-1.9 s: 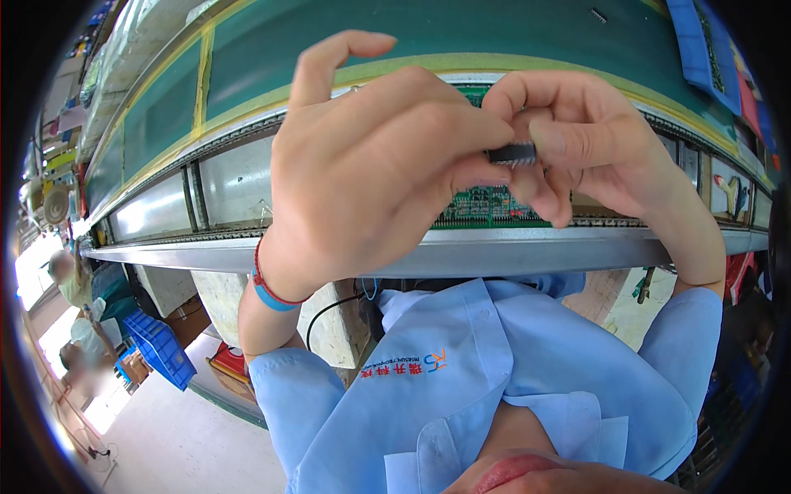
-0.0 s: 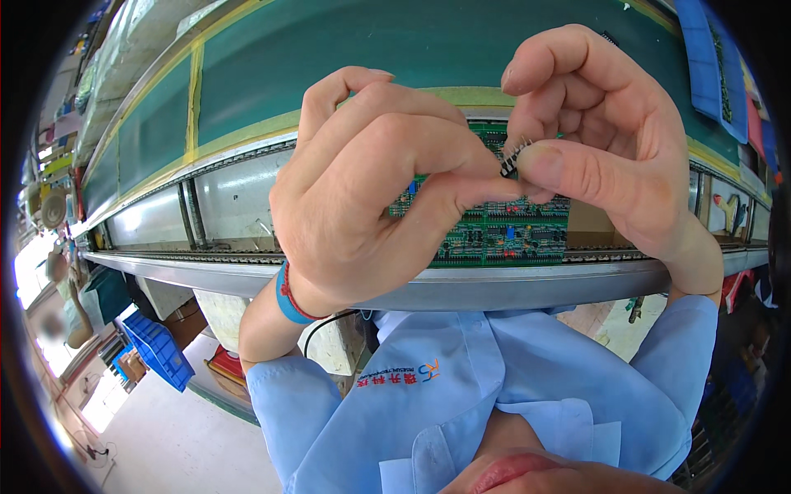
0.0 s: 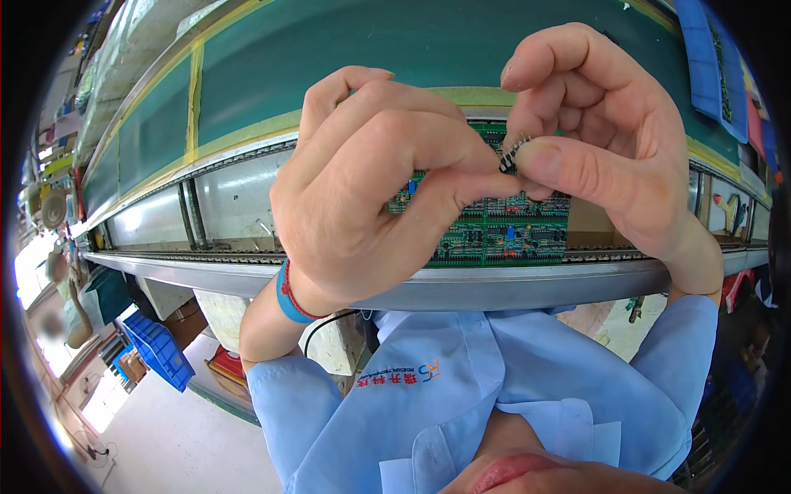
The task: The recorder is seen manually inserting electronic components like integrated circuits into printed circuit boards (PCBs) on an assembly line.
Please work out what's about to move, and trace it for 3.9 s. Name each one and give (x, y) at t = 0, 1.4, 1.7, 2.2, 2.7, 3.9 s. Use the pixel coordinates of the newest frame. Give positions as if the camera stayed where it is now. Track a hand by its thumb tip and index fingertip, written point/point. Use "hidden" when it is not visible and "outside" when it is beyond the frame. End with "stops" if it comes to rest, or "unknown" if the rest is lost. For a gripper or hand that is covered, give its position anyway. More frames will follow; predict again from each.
black integrated circuit chip: (512, 158) (505, 172) (489, 159) (472, 83) (472, 76) (468, 75)
left hand: (483, 190)/(465, 161) (480, 203)/(467, 157) (462, 189)/(453, 153) (449, 84)/(443, 71) unknown
right hand: (535, 164)/(515, 79) (515, 186)/(513, 100) (511, 160)/(496, 132) (479, 87)/(483, 81) (464, 70)/(477, 77) (478, 81)/(478, 66)

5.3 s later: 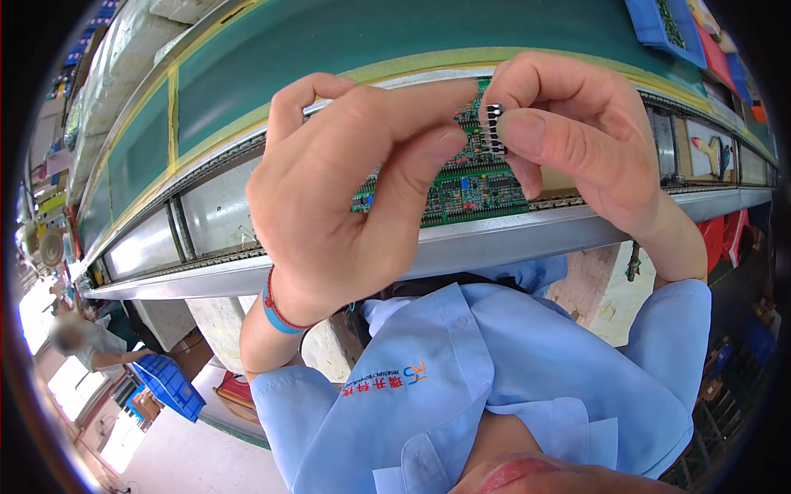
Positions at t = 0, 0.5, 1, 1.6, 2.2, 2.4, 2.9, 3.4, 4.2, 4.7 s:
black integrated circuit chip: (494, 130) (503, 155) (491, 161) (482, 158) (479, 167) (479, 163) (478, 165) (480, 166) (441, 158) (436, 130)
left hand: (450, 143)/(454, 94) (464, 148)/(471, 111) (449, 150)/(475, 129) (432, 149)/(464, 131) (426, 155)/(453, 142) (426, 155)/(453, 142) (426, 155)/(453, 142) (424, 151)/(451, 137) (408, 168)/(445, 133) (416, 144)/(456, 117)
right hand: (506, 122)/(488, 135) (522, 160)/(494, 148) (505, 164)/(486, 155) (496, 153)/(484, 136) (495, 183)/(478, 149) (499, 176)/(482, 149) (494, 181)/(479, 147) (496, 182)/(475, 143) (481, 153)/(436, 104) (445, 155)/(435, 122)

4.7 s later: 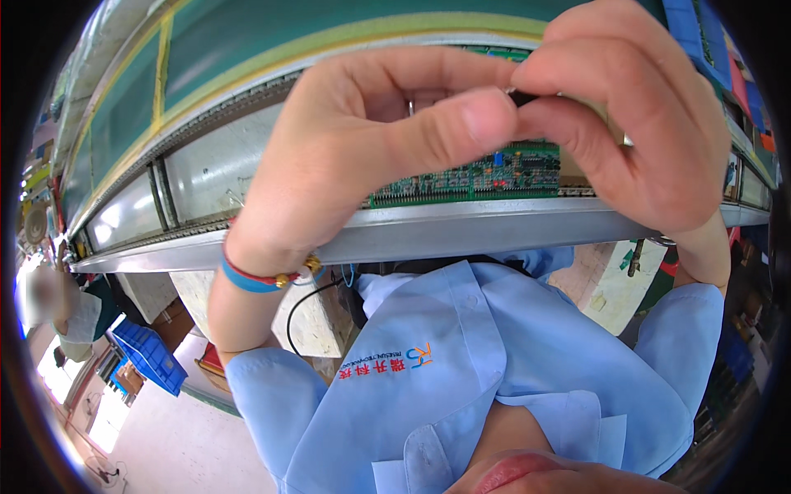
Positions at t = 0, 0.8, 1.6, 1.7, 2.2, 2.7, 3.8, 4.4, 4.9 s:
black integrated circuit chip: (522, 98) (457, 128) (450, 128) (451, 124) (449, 117) (486, 107) hidden hidden hidden
left hand: (515, 108)/(527, 88) (330, 156)/(337, 119) (335, 197)/(337, 160) (335, 193)/(337, 156) (309, 185)/(320, 153) (358, 173)/(365, 149) (408, 118)/(420, 107) (385, 100)/(402, 98) (325, 127)/(333, 121)
right hand: (527, 130)/(534, 88) (482, 129)/(464, 105) (478, 128)/(458, 103) (479, 126)/(460, 103) (486, 128)/(460, 111) (571, 174)/(557, 155) (665, 223)/(674, 217) (664, 218)/(670, 213) (675, 211)/(679, 206)

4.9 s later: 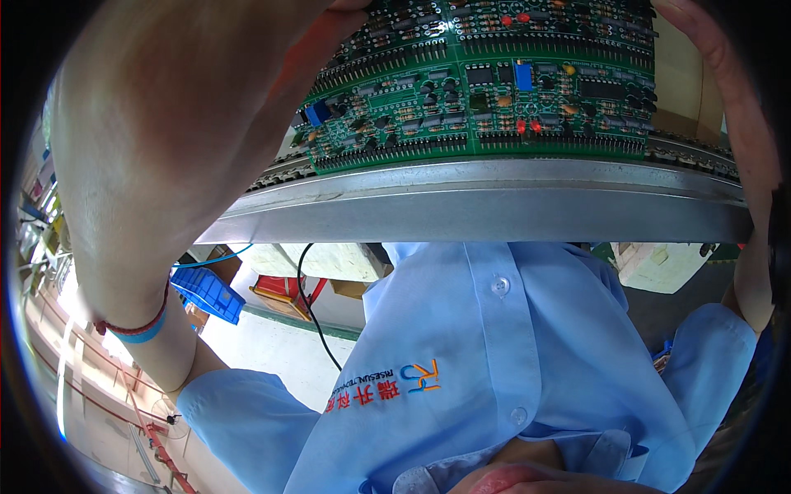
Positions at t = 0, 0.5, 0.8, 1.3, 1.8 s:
right hand: (743, 193)/(748, 191) (735, 234)/(743, 230) (739, 217)/(752, 211) unknown

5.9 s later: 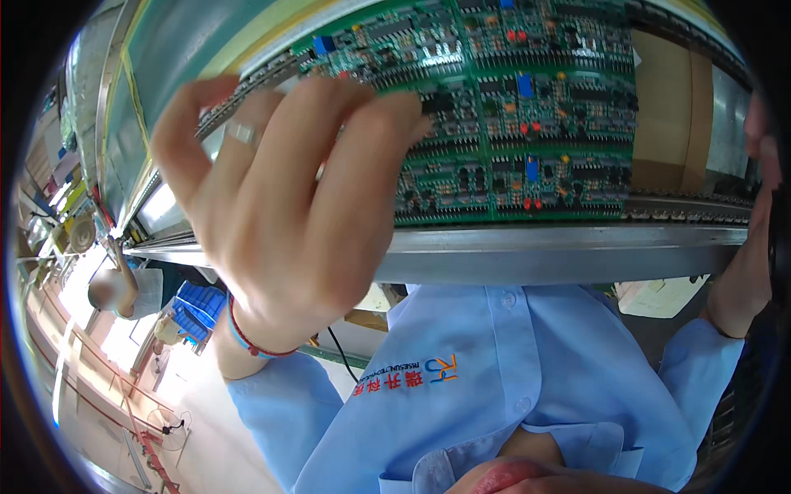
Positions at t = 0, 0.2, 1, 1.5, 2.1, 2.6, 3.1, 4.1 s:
black integrated circuit chip: (436, 103) (394, 126) (394, 126) (394, 126) (394, 126) hidden hidden hidden
left hand: (384, 118)/(388, 108) (387, 178)/(382, 137) (372, 165)/(387, 135) (395, 173)/(382, 130) (374, 141)/(342, 66) outside (325, 264)/(299, 189) (481, 305)/(428, 257)

